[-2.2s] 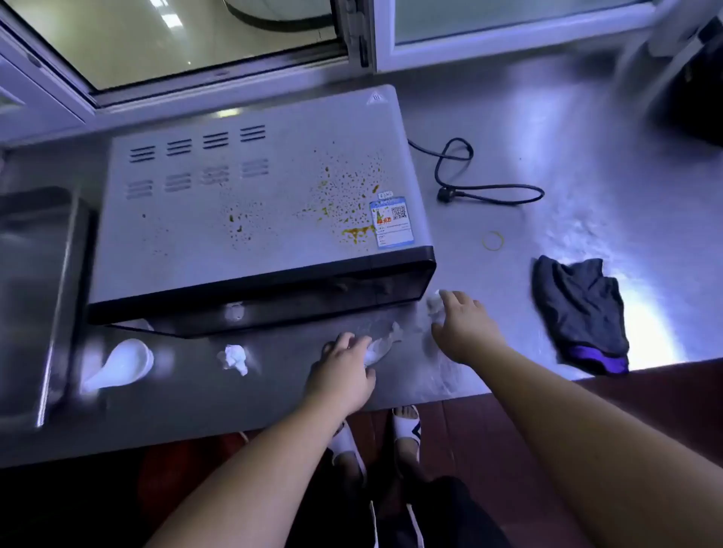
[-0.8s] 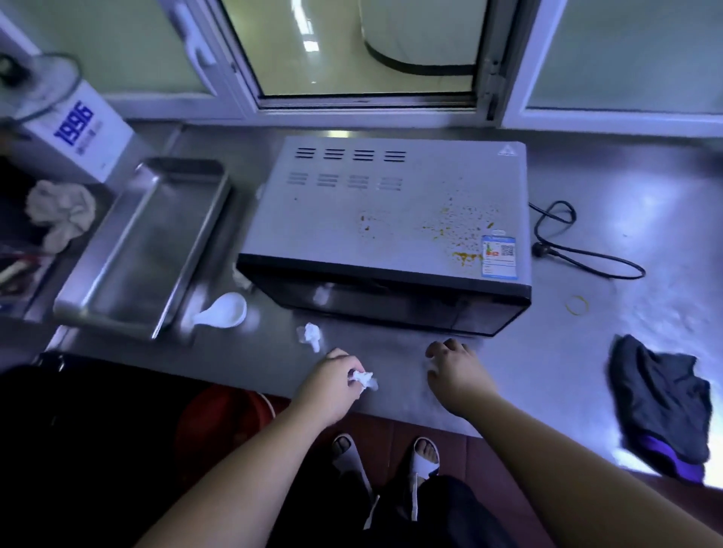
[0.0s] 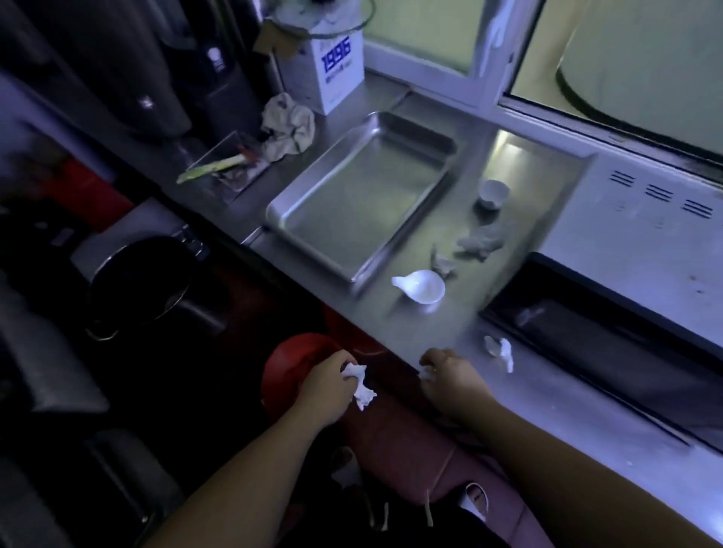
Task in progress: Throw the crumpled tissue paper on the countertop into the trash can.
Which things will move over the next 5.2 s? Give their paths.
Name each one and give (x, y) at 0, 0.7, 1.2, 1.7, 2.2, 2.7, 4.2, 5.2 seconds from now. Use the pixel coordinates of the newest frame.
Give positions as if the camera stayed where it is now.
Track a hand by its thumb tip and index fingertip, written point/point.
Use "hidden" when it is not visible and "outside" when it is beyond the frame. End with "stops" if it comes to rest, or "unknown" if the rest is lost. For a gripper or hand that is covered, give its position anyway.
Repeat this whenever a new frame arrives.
crumpled white tissue: (359, 385) (235, 390) (265, 388) (283, 386) hidden hidden hidden hidden
crumpled white tissue: (426, 373) (292, 359) (301, 360) (307, 366) hidden hidden hidden hidden
crumpled white tissue: (500, 351) (500, 351) (500, 351) (500, 351) (500, 351) (500, 351) (487, 341) (467, 343)
left hand: (351, 380)/(358, 378) (232, 389)/(237, 392) (260, 394)/(266, 385) (285, 387)/(281, 386) (277, 394)/(271, 383) (238, 387)/(236, 372) (433, 293)/(436, 279) (446, 268)/(452, 264)
right hand: (431, 379)/(429, 377) (289, 360)/(290, 354) (302, 364)/(302, 361) (306, 368)/(306, 363) (300, 373)/(300, 360) (278, 367)/(276, 351) (489, 349)/(490, 340) (474, 337)/(471, 335)

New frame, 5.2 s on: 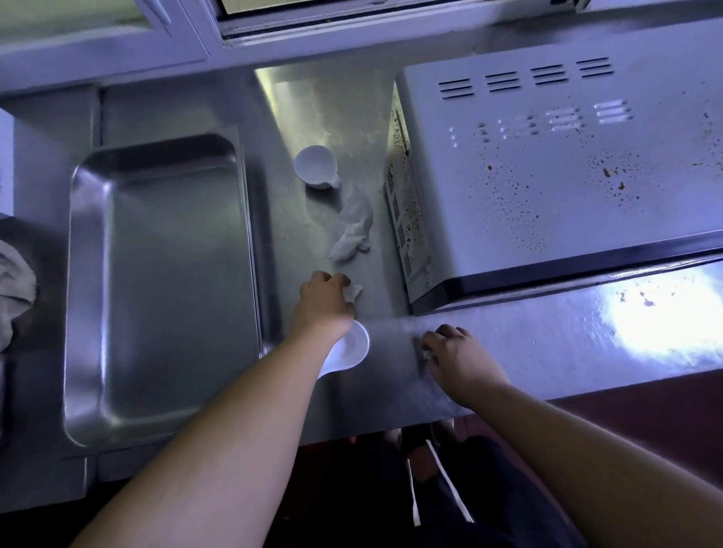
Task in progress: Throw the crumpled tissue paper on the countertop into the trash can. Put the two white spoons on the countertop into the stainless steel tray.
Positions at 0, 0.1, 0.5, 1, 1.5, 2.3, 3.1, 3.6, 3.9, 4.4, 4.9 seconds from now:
crumpled white tissue: (427, 354) (421, 353) (412, 358) (387, 423) (357, 499) (276, 542) (286, 475) hidden hidden hidden hidden
crumpled white tissue: (352, 293) (350, 292) (346, 297) (304, 371) outside outside (290, 489) hidden hidden hidden hidden
left hand: (346, 299)/(346, 284) (343, 296)/(345, 284) (328, 301)/(338, 297) (293, 377)/(302, 370) outside outside (290, 500)/(283, 493) (289, 536)/(276, 525) outside outside (282, 499)/(271, 472)
right hand: (433, 352)/(427, 348) (428, 350)/(423, 348) (420, 350)/(413, 342) (419, 379)/(409, 375) (356, 476)/(355, 470) (295, 523)/(290, 517) (299, 464)/(291, 456) (299, 498)/(294, 476) (291, 546)/(289, 514) outside/(281, 526) (358, 412)/(344, 375)

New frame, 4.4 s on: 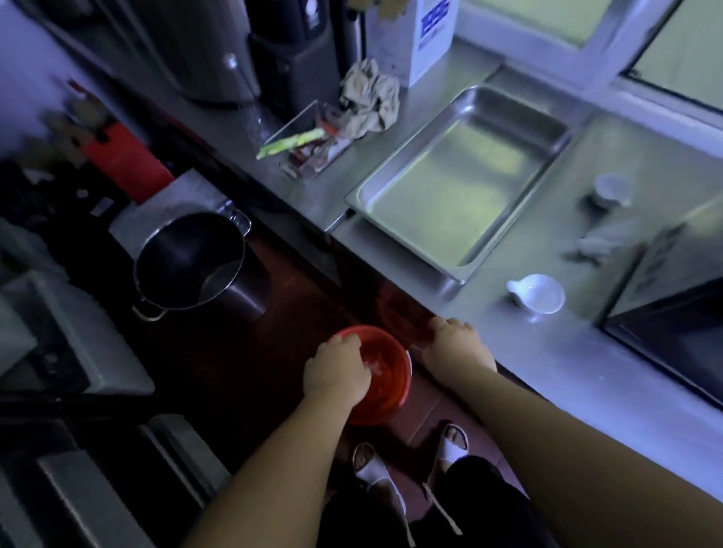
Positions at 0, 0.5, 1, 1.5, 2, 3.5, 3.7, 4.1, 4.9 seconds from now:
larger crumpled grayish tissue: (604, 242) (604, 242) (604, 242) (608, 233) hidden (575, 332) (544, 334) (477, 339) (399, 360)
left hand: (363, 361)/(358, 341) (481, 305)/(477, 292) (547, 280)/(542, 271) (536, 222)/(533, 214) (527, 211)/(529, 202) (544, 280)/(536, 268) (519, 302)/(507, 286) (423, 353)/(405, 331) (291, 419)/(282, 402)
right hand: (423, 349)/(430, 334) (577, 303)/(575, 284) (615, 281)/(612, 269) (600, 235)/(610, 232) (584, 247)/(588, 241) (594, 320)/(596, 292) (577, 280)/(579, 305) (475, 334)/(475, 335) (349, 362)/(350, 371)

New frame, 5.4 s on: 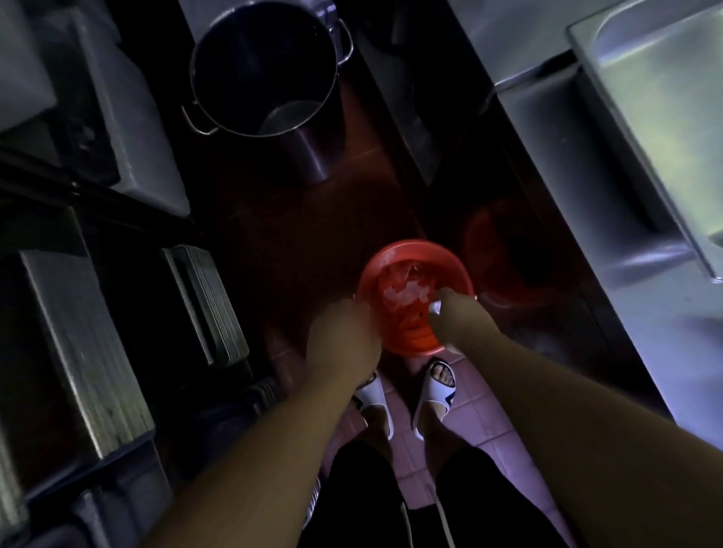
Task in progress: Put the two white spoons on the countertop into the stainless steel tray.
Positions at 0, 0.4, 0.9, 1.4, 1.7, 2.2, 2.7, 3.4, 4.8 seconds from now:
left hand: (374, 328)/(365, 306) (386, 322)/(377, 302) (382, 331)/(373, 309) (379, 341)/(368, 306) (399, 353)/(388, 309) (659, 392)/(641, 332) outside outside outside
right hand: (434, 308)/(438, 309) (428, 304)/(434, 287) (428, 330)/(431, 307) (444, 346)/(451, 330) (487, 361)/(503, 342) outside outside outside outside

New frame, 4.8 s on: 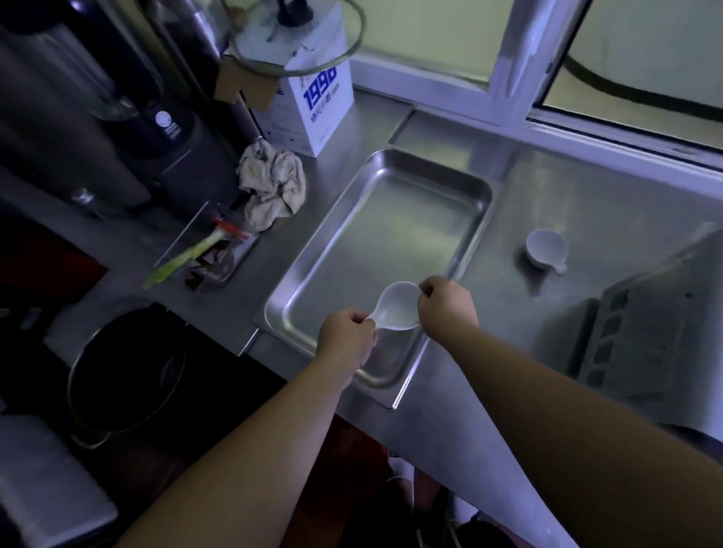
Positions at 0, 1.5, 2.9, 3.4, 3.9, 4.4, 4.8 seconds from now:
white ceramic spoon: (396, 307) (335, 292) (331, 286) stops
white ceramic spoon: (547, 250) (547, 250) (547, 250) (544, 247) (537, 255) (542, 241) (477, 242)
left hand: (365, 324)/(373, 325) (309, 298)/(314, 296) (512, 253)/(512, 248) (527, 251)/(525, 260) (517, 253)/(525, 259) (524, 232)/(526, 244) (459, 237)/(465, 244)
right hand: (431, 295)/(418, 292) (388, 278)/(383, 268) (572, 272)/(568, 274) (571, 254)/(573, 255) (571, 260)/(565, 258) (579, 250)/(572, 248) (507, 246)/(499, 246)

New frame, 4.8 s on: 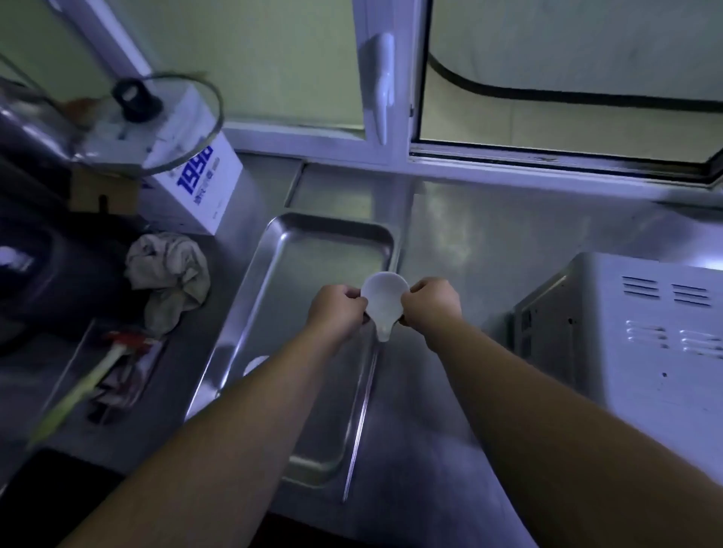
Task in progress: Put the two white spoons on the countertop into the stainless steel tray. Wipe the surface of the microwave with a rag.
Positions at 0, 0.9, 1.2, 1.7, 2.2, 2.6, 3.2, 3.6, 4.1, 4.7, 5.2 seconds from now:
white ceramic spoon: (384, 301) (312, 398) (314, 401) (313, 397) (307, 394) stops
left hand: (362, 305)/(370, 309) (284, 399)/(298, 393) (287, 401)/(300, 400) (284, 398)/(295, 395) (344, 408)/(346, 404) (450, 486)/(448, 470) outside outside outside outside outside
right hand: (410, 302)/(404, 301) (332, 403)/(337, 396) (329, 407)/(339, 396) (332, 403)/(337, 397) (392, 422)/(394, 406) (503, 519)/(501, 486) outside outside outside outside outside

